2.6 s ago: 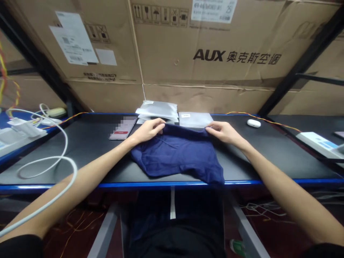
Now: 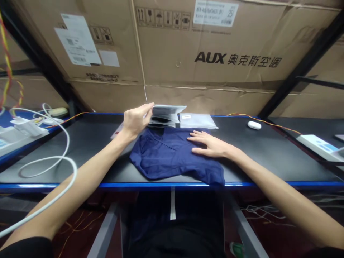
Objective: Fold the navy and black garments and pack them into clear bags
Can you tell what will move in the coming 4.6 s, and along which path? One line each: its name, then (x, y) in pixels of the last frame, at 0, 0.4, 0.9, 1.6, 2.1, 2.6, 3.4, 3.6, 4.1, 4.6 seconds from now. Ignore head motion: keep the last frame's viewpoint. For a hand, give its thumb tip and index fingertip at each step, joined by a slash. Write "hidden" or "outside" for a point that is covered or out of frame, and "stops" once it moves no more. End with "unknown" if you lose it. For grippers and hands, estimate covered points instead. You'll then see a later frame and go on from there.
frosted clear zip bag: (168, 110) (187, 135) (186, 136) (185, 133) (186, 132) (177, 131) (178, 132) (176, 132) (175, 134) (179, 132)
left hand: (151, 110)/(154, 106) (174, 146)/(179, 144) (163, 142)/(169, 143) (164, 143)/(163, 144) (161, 140)/(162, 144) (148, 132)/(153, 135) (171, 147)/(178, 145) (178, 147)/(186, 141) (176, 143)/(178, 136) (169, 146)/(183, 145)
right hand: (193, 152)/(187, 139) (206, 142)/(199, 139) (209, 137)/(202, 140) (170, 150)/(172, 147) (174, 144)/(175, 146) (196, 140)/(197, 140) (198, 142)/(202, 145) (197, 142)/(200, 145) (192, 151)/(193, 151) (201, 141)/(204, 145)

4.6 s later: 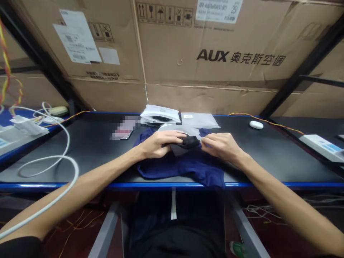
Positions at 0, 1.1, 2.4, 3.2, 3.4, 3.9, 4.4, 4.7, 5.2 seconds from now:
frosted clear zip bag: (181, 131) (197, 123) (196, 119) (198, 119) stops
black garment: (188, 142) (181, 161) (181, 158) (190, 140) (190, 147) (190, 147) (206, 143) (205, 145) (194, 145)
left hand: (170, 145)/(184, 145) (161, 161)/(181, 165) (160, 159)/(187, 153) (178, 146)/(184, 134) (180, 155)/(188, 138) (174, 148)/(190, 145) (199, 150)/(199, 143) (207, 150)/(204, 140) (187, 134)/(189, 129)
right hand: (203, 141)/(205, 145) (217, 122)/(209, 119) (215, 124)/(208, 119) (206, 148)/(197, 141) (210, 149)/(202, 140) (213, 151)/(205, 141) (218, 142)/(209, 138) (214, 142)/(207, 140) (207, 153)/(201, 140)

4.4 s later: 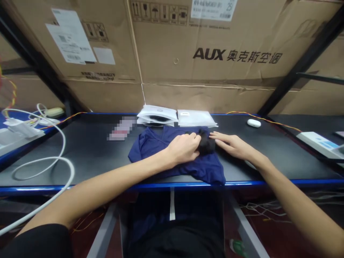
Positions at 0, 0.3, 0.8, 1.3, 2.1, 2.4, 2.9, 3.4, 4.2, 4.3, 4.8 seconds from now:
black garment: (203, 143) (203, 144) (191, 144) (185, 146) (177, 143) (174, 143) (175, 143) (176, 146) (175, 155) stops
left hand: (197, 150)/(196, 142) (204, 150)/(201, 140) (184, 133)/(186, 128) (170, 144)/(170, 139) (148, 131)/(144, 132) (139, 136)/(140, 134) (154, 138)/(154, 135) (144, 150)/(145, 150) (161, 138)/(164, 134) (162, 138)/(169, 135) (162, 133)/(167, 135)
right hand: (215, 142)/(207, 138) (212, 141)/(205, 139) (205, 153)/(199, 139) (206, 153)/(200, 139) (206, 152)/(200, 140) (206, 152)/(200, 140) (206, 153)/(204, 151) (215, 153)/(214, 153) (212, 150)/(209, 147) (211, 152)/(207, 147) (213, 137)/(208, 137)

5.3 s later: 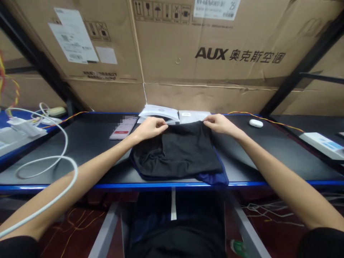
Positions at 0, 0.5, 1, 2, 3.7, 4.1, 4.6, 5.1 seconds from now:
black garment: (177, 151) (178, 152) (173, 163) stops
frosted clear zip bag with logo: (160, 112) (160, 112) (160, 112) (164, 112) (183, 139) (184, 139) (181, 137) (181, 137)
left hand: (168, 127)/(166, 131) (168, 127)/(165, 128) (178, 143)/(179, 132) (152, 123)/(163, 112) (158, 145)/(169, 141) (157, 149)/(160, 147) (158, 150)/(159, 149) (156, 146)/(157, 147)
right hand: (205, 123)/(203, 126) (206, 128)/(205, 127) (188, 150)/(183, 135) (189, 151)/(183, 135) (205, 140)/(197, 139) (206, 129)/(201, 130) (162, 154)/(165, 154) (175, 150)/(176, 154)

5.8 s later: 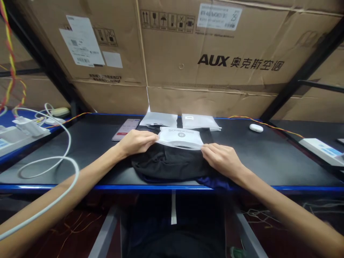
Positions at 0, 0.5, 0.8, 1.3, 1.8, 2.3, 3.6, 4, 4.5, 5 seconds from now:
frosted clear zip bag with logo: (181, 138) (181, 137) (182, 135) (183, 136) (185, 135) (184, 136) (200, 116) (197, 120) stops
black garment: hidden hidden hidden hidden (182, 146) (181, 160) (183, 161) (183, 162) (183, 160) (187, 140)
left hand: (155, 140)/(158, 142) (166, 148)/(172, 146) (179, 150)/(187, 144) (186, 145)/(182, 142) (174, 148)/(184, 143) (167, 162)/(186, 153) (162, 168)/(184, 167) (159, 167)/(186, 163) (163, 156)/(182, 154) (177, 145)/(181, 137)
right hand: (205, 151)/(204, 154) (204, 150)/(200, 152) (204, 151)/(197, 152) (203, 152)/(196, 153) (206, 149)/(200, 150) (202, 150)/(199, 150) (222, 118)/(213, 114) (215, 127)/(208, 126) (207, 140)/(201, 135) (206, 150)/(199, 142)

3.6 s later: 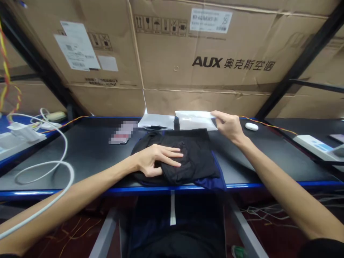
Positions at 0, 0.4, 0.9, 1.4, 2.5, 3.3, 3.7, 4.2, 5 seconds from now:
black garment: (180, 162) (180, 163) (179, 160) (184, 141) (196, 135) (196, 142) (190, 140) (184, 143) (184, 143)
left hand: (159, 169)/(181, 168) (157, 168)/(182, 163) (160, 158)/(179, 154) (174, 146)/(178, 138) (192, 139)/(192, 130) (194, 141)/(188, 145) (182, 132)/(180, 130) (164, 145)/(167, 146) (174, 144)/(172, 145)
right hand: (217, 118)/(208, 114) (211, 127)/(205, 126) (204, 140)/(197, 135) (202, 150)/(195, 142) (211, 149)/(204, 140) (205, 145)/(200, 138) (205, 148)/(199, 141) stops

